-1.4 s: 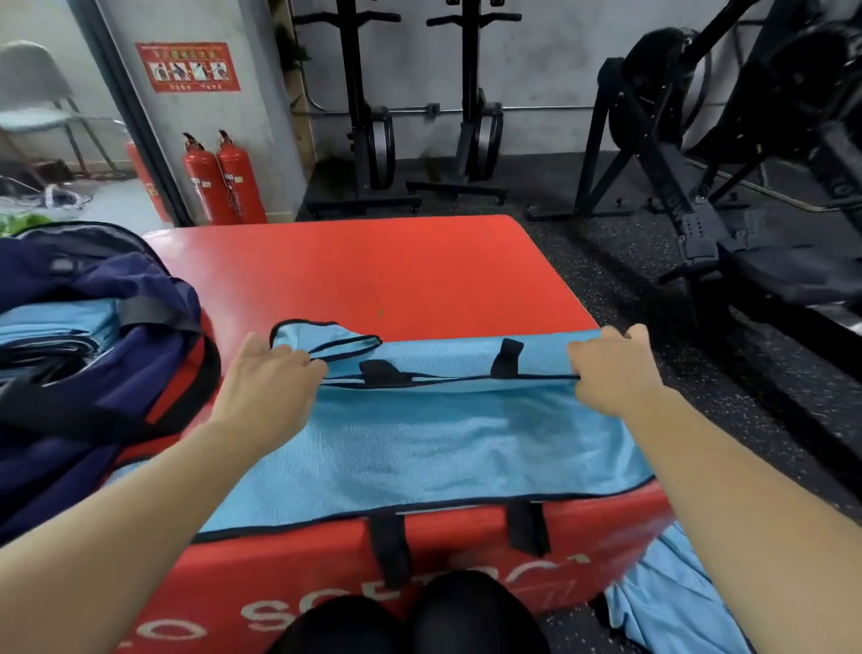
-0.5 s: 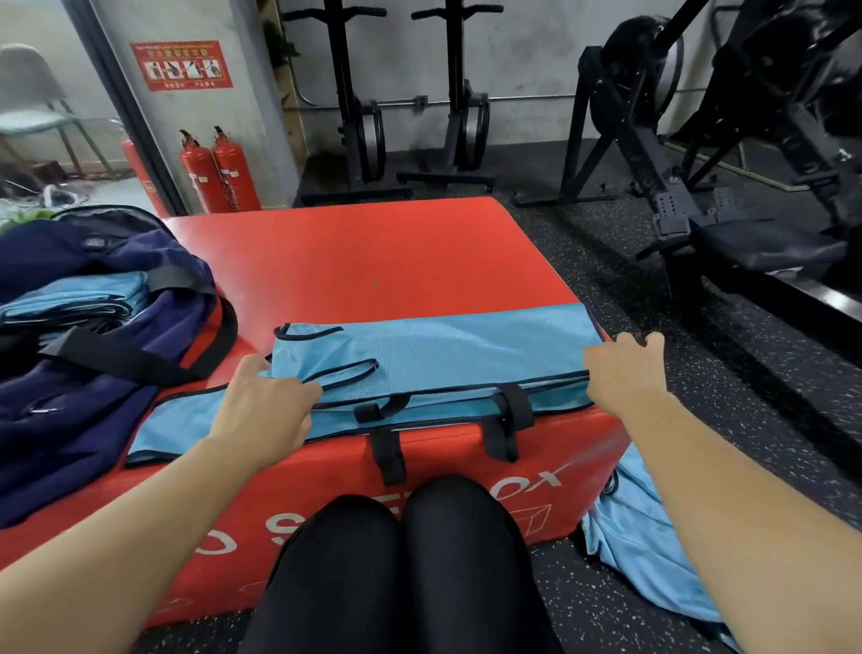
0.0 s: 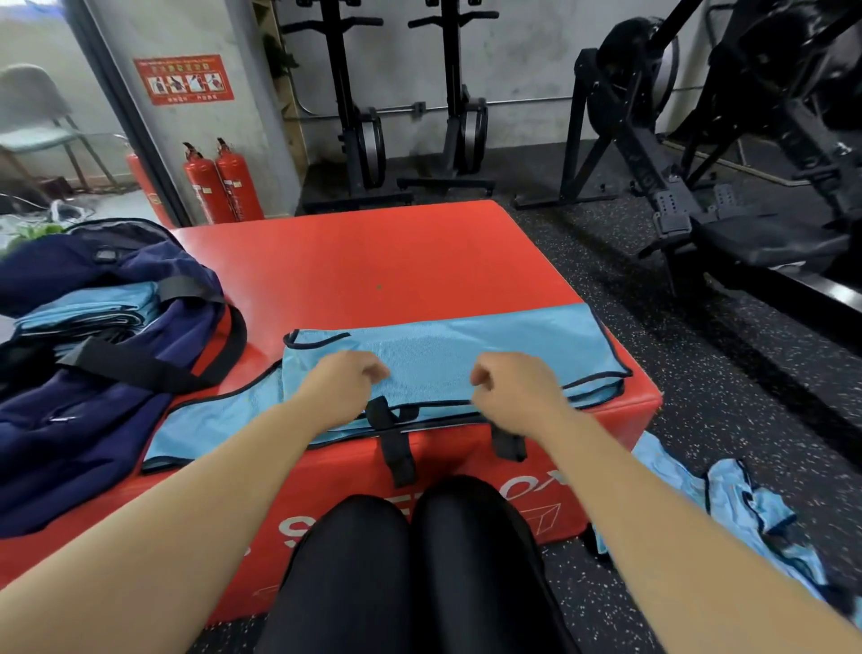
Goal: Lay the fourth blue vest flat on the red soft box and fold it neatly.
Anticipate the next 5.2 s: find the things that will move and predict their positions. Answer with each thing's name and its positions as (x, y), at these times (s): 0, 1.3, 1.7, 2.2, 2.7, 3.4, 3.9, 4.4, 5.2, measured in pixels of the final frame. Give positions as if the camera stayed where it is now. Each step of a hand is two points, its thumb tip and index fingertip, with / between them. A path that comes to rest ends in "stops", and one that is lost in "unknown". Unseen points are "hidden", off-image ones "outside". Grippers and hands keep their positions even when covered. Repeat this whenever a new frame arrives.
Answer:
light blue vest with black trim: (431, 367) (437, 366) (459, 363) (435, 370) (422, 368) (401, 382) (388, 381) (406, 379) (407, 382)
left hand: (352, 377)/(386, 379) (422, 414)/(419, 390) (461, 379)/(449, 342) (445, 406)/(414, 344) (280, 375)/(284, 357) (254, 407)/(265, 376) (298, 400)/(301, 359) (365, 412)/(347, 348) (165, 426)/(156, 409)
right hand: (481, 386)/(471, 379) (515, 421)/(527, 407) (492, 352)/(502, 343) (505, 376)/(544, 345) (332, 421)/(353, 377) (271, 476)/(303, 410) (382, 361)/(415, 327) (443, 387)/(486, 348) (287, 445)/(311, 386)

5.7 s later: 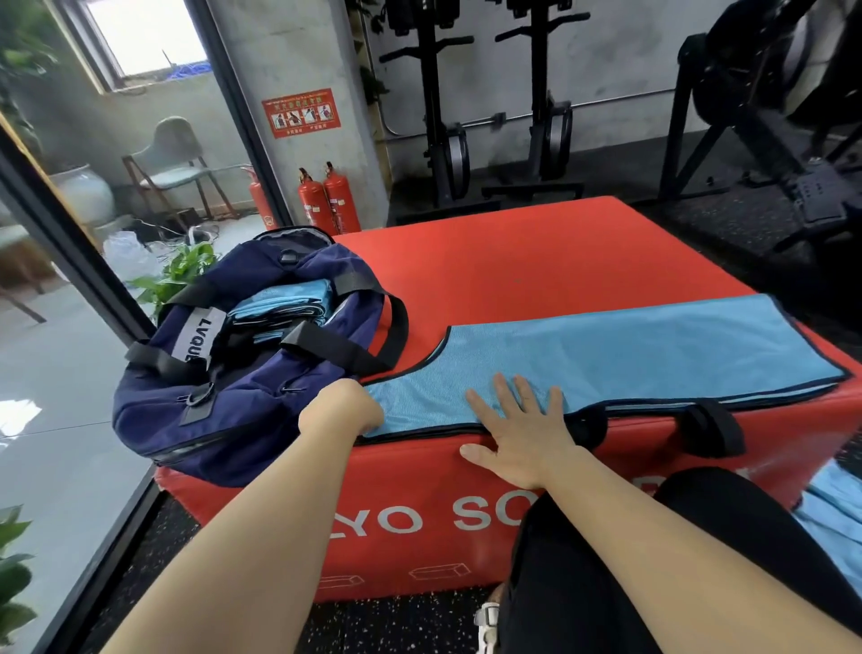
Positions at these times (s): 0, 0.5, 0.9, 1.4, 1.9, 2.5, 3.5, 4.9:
light blue vest with black trim: (586, 367) (587, 366) (594, 363) (649, 359) (681, 352) (697, 355) (685, 358) (696, 374)
left hand: (363, 422)/(358, 416) (377, 414)/(362, 411) (377, 391)/(362, 374) (478, 315)/(452, 284) (581, 395)/(552, 320) (608, 390)/(617, 306) (607, 350)/(583, 332) (717, 349)/(688, 322)
right hand: (462, 444)/(469, 388) (464, 448)/(469, 388) (466, 449)/(469, 388) (446, 350)/(470, 309) (622, 322)/(604, 292) (821, 326)/(806, 299) (841, 353)/(823, 324) (721, 370)/(753, 328)

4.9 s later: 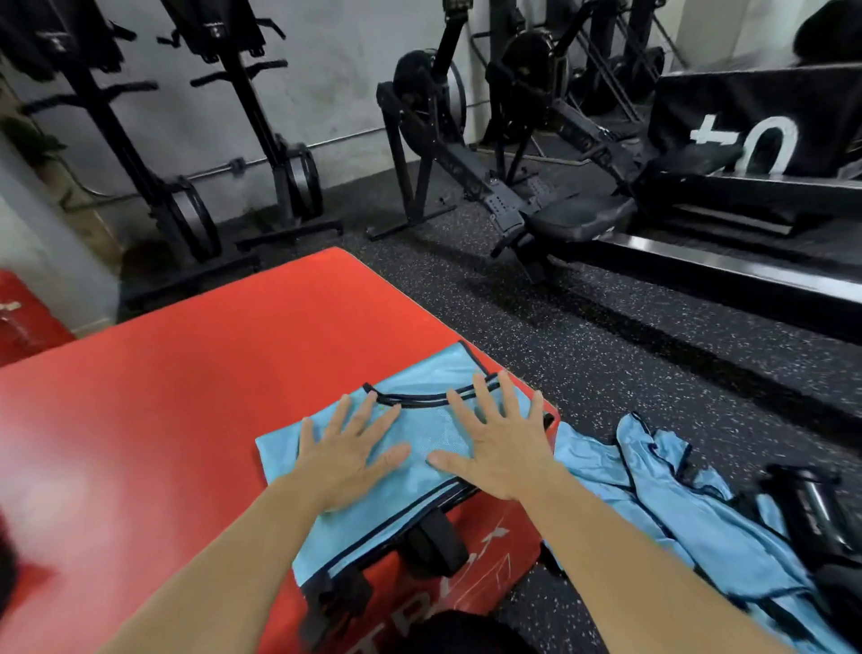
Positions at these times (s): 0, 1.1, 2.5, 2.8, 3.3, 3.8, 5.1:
light blue vest with black trim: (411, 465) (422, 443) (389, 409) (359, 427) (356, 438) (370, 462) (328, 450)
left hand: (406, 449)/(397, 398) (448, 335)/(452, 329) (343, 306)/(350, 303) (284, 410)/(298, 404) (256, 437)/(293, 434) (378, 401)/(379, 369) (276, 415)/(260, 421)
right hand: (429, 453)/(451, 386) (477, 361)/(490, 333) (451, 325)/(458, 314) (376, 461)/(366, 440) (363, 558)/(360, 490) (338, 480)/(394, 404) (264, 503)/(331, 454)

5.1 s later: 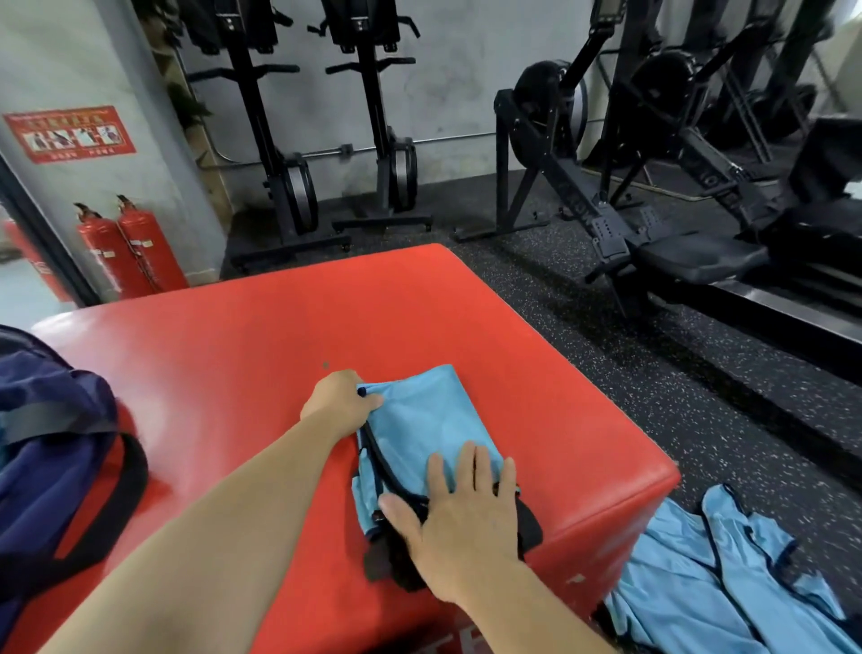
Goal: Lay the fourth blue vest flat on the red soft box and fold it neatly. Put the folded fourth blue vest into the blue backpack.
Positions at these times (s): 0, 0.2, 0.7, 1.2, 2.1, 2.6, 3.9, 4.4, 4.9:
light blue vest with black trim: (428, 445) (421, 442) (415, 434) (411, 452) (431, 488) (426, 497) (426, 492) (144, 589) outside
left hand: (377, 397)/(362, 399) (376, 392)/(368, 388) (373, 384)/(373, 376) (376, 420)/(388, 409) (378, 501)/(404, 491) (411, 422)/(392, 394) (387, 497)/(369, 499) (174, 537)/(141, 511) outside
right hand: (388, 486)/(431, 450) (460, 404)/(471, 408) (446, 415)/(421, 340) (467, 403)/(445, 367) (508, 490)/(493, 478) (425, 435)/(435, 413) (484, 454)/(491, 451) (320, 447)/(332, 433) outside

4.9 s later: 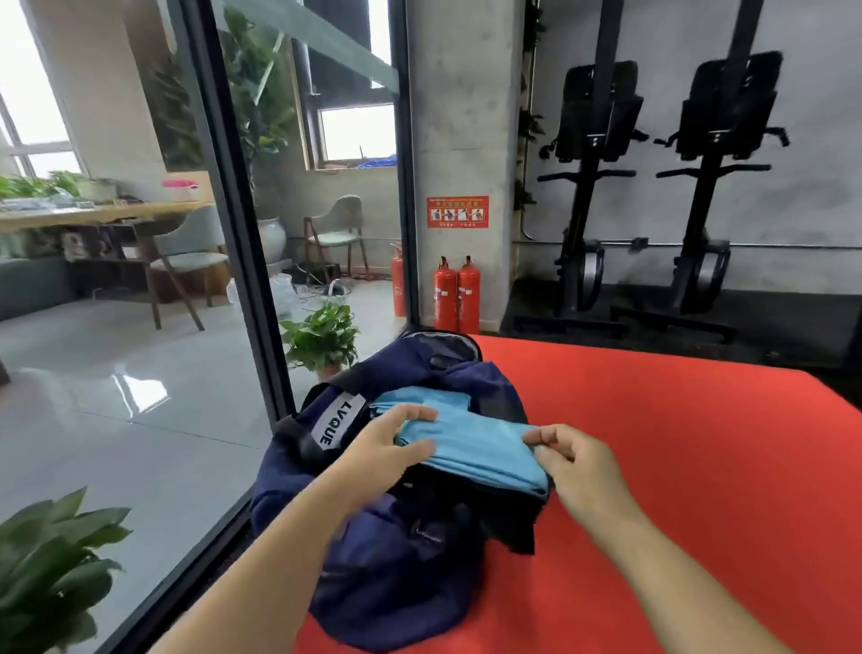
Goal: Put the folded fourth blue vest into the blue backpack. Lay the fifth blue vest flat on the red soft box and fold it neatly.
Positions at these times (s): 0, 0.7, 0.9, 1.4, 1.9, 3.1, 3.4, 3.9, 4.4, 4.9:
light blue vest with black trim: (474, 452) (417, 384) (416, 381) (409, 394) (415, 391) (475, 421) hidden hidden hidden hidden
left hand: (438, 446)/(441, 418) (389, 399)/(393, 385) (391, 389)/(392, 385) (388, 385)/(397, 372) (409, 391)/(404, 378) outside/(858, 516) outside outside outside outside
right hand: (536, 454)/(521, 447) (464, 395)/(447, 387) (457, 374)/(454, 380) (410, 408)/(410, 391) (417, 410)/(424, 387) outside outside unknown

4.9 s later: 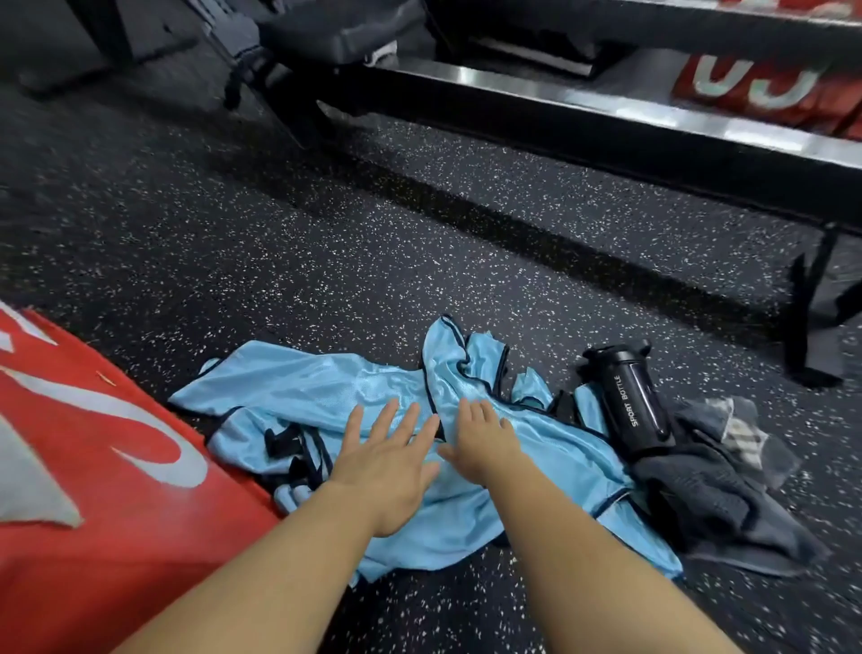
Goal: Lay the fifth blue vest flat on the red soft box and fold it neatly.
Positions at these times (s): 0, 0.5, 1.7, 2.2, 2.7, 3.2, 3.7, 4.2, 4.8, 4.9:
light blue vest with black trim: (545, 458) (515, 444) hidden hidden hidden hidden hidden hidden hidden hidden
left hand: (435, 455)/(436, 406) (428, 435)/(432, 375) unknown
right hand: (440, 443)/(466, 396) (503, 391)/(514, 409) unknown

